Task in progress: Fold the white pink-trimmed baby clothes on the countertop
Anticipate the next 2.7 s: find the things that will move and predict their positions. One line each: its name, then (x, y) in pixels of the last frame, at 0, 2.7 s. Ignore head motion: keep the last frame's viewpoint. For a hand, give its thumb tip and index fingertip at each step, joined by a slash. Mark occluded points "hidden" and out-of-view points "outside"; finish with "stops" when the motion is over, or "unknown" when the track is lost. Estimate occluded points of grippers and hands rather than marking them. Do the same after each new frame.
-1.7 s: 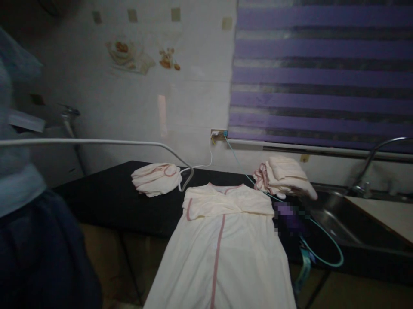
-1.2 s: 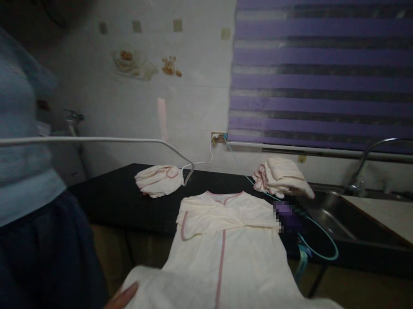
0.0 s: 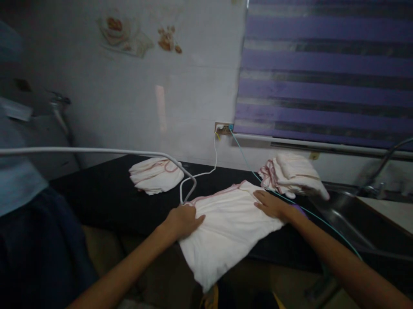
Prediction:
white pink-trimmed baby garment: (226, 227) (239, 224)
left hand: (203, 215)/(193, 217) (219, 197)/(229, 204)
right hand: (257, 203)/(253, 195) (269, 208)/(259, 209)

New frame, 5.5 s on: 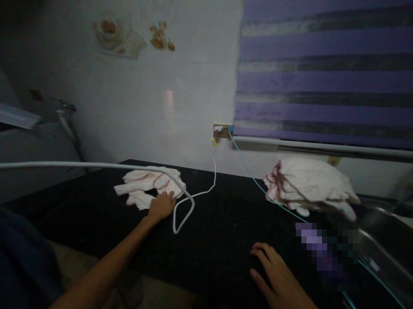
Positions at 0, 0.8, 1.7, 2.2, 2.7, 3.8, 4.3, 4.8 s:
white pink-trimmed baby garment: (150, 185) (224, 248) (227, 234) (214, 305) (223, 278) (192, 269) (201, 249) (223, 232)
left hand: (174, 199)/(172, 197) (265, 252)/(261, 263) (186, 184)/(181, 176) outside (232, 209)/(235, 219) (211, 189)/(211, 191) (216, 232)/(213, 225) unknown
right hand: (253, 274)/(246, 257) (263, 263)/(258, 256) (299, 251)/(290, 244) (281, 208)/(277, 209) (238, 192)/(238, 189) (203, 259)/(196, 248) unknown

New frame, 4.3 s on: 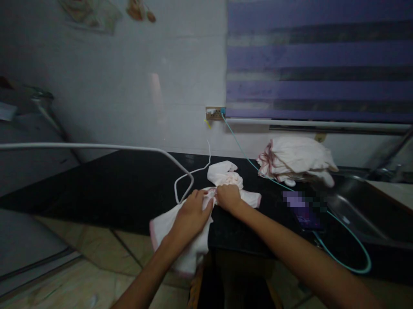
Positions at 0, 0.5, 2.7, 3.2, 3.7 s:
white pink-trimmed baby garment: (201, 215) (219, 200) (227, 218) (233, 237) (221, 238)

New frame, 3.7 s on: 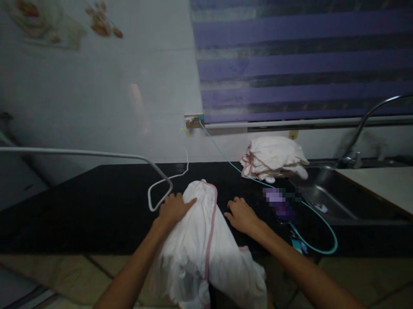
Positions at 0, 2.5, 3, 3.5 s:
white pink-trimmed baby garment: (206, 245) (208, 236) (214, 229) (213, 231)
left hand: (194, 197)/(186, 199) (128, 176)/(139, 174) (176, 175)/(171, 174) (228, 198)/(222, 185)
right hand: (226, 214)/(228, 211) (272, 166)/(270, 171) unknown

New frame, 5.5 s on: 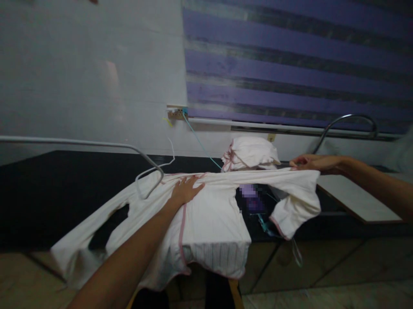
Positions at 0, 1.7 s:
right hand: (291, 171)/(297, 173) (268, 172)/(270, 172)

